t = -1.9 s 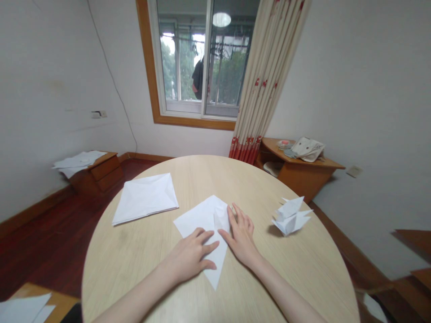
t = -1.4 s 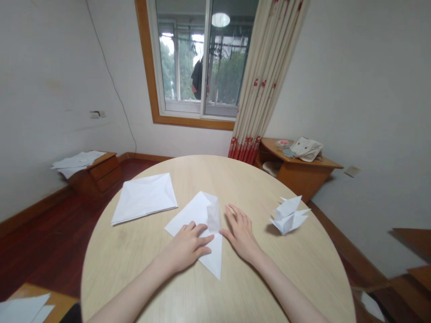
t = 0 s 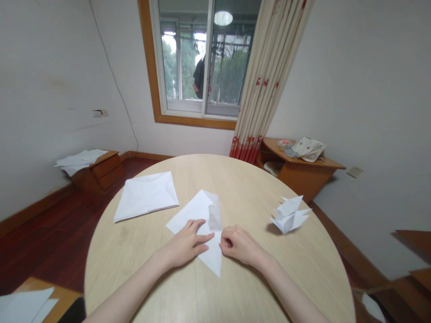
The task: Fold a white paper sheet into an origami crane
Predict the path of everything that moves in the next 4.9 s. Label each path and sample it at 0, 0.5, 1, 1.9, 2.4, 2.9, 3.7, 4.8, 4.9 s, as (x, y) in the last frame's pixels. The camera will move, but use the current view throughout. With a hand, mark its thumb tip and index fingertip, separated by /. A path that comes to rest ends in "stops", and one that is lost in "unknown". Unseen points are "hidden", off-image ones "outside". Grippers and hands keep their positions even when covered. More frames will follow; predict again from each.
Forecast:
left hand: (206, 248)/(215, 235) (206, 247)/(215, 235) (207, 248)/(216, 235) (207, 247)/(216, 235) (206, 247)/(214, 235) (205, 244)/(214, 236) (215, 249)/(213, 237) (206, 263)/(216, 232) (204, 263)/(217, 233)
right hand: (224, 244)/(226, 250) (224, 257)/(227, 261) (226, 271)/(228, 273) (225, 277)/(228, 278) (220, 247)/(221, 255) (221, 238)/(214, 240) (228, 230)/(214, 221) (234, 226)/(232, 232) (235, 227)/(232, 233)

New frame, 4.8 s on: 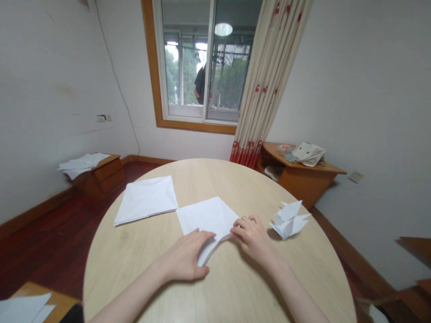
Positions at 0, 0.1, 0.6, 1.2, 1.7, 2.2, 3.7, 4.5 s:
left hand: (205, 269)/(216, 237) (204, 268)/(216, 238) (210, 263)/(215, 236) (198, 233)/(209, 222) (201, 231)/(204, 213) (200, 230)/(200, 206) (199, 238)/(196, 205) (200, 233)/(195, 203)
right hand: (234, 230)/(232, 237) (234, 232)/(232, 238) (239, 237)/(233, 243) (236, 242)/(234, 247) (224, 243)/(224, 244) (218, 247)/(217, 246) (213, 240)/(214, 243) (210, 240)/(213, 245)

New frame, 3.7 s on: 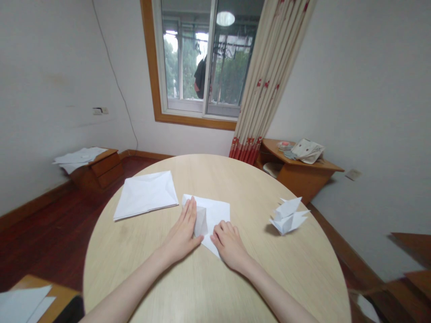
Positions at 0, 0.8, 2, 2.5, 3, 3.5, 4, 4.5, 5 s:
right hand: (213, 235)/(214, 238) (209, 235)/(213, 240) (211, 246)/(213, 250) (218, 255)/(219, 260) (224, 262)/(224, 268) (227, 268)/(227, 273) (229, 272)/(230, 275) (227, 267)/(229, 268) (221, 242)/(226, 248)

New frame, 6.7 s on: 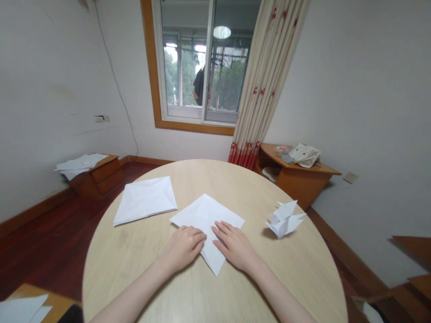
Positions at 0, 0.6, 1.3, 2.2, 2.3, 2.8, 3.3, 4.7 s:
left hand: (203, 240)/(208, 240) (202, 242)/(208, 236) (196, 243)/(212, 236) (210, 276)/(212, 240) (209, 276)/(213, 241) (206, 258)/(208, 253) (204, 246)/(206, 249) (206, 248)/(209, 236)
right hand: (215, 241)/(211, 228) (222, 243)/(217, 241) (227, 253)/(217, 252) (232, 275)/(217, 245) (231, 275)/(217, 247) (228, 265)/(218, 256) (230, 260)/(221, 255) (224, 232)/(221, 212)

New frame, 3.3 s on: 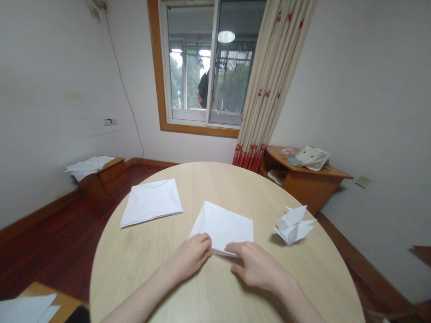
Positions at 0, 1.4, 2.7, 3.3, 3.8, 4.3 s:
white paper being folded: (222, 230) (218, 231) (213, 237) (210, 233) stops
left hand: (210, 251)/(211, 254) (211, 253)/(215, 240) (210, 264)/(220, 256) (214, 258)/(220, 248) (214, 256)/(219, 246) (213, 254)/(219, 247)
right hand: (236, 266)/(227, 261) (230, 237)/(227, 216) (227, 236)/(224, 216) (226, 235)/(227, 213) (230, 237)/(230, 226) (231, 240)/(233, 247)

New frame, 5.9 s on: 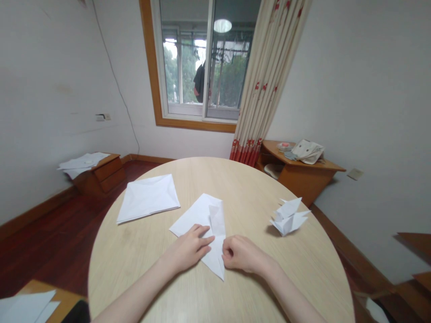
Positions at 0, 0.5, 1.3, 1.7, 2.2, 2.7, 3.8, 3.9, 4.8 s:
white paper being folded: (205, 227) (205, 226) (204, 226) (204, 227) (204, 225) (207, 223) (209, 223) (209, 221) (209, 219)
left hand: (208, 247)/(217, 239) (208, 247)/(217, 240) (209, 247)/(217, 240) (209, 244)/(217, 240) (211, 245)/(215, 244) (217, 253)/(213, 242) (220, 287)/(220, 241) (218, 284)/(219, 239) (209, 234)/(209, 233)
right hand: (228, 257)/(229, 263) (229, 271)/(230, 274) (227, 282)/(231, 282) (220, 250)/(233, 256) (222, 233)/(222, 239) (230, 230)/(217, 219) (228, 234)/(225, 233) (228, 233)/(226, 233) (232, 229)/(231, 234)

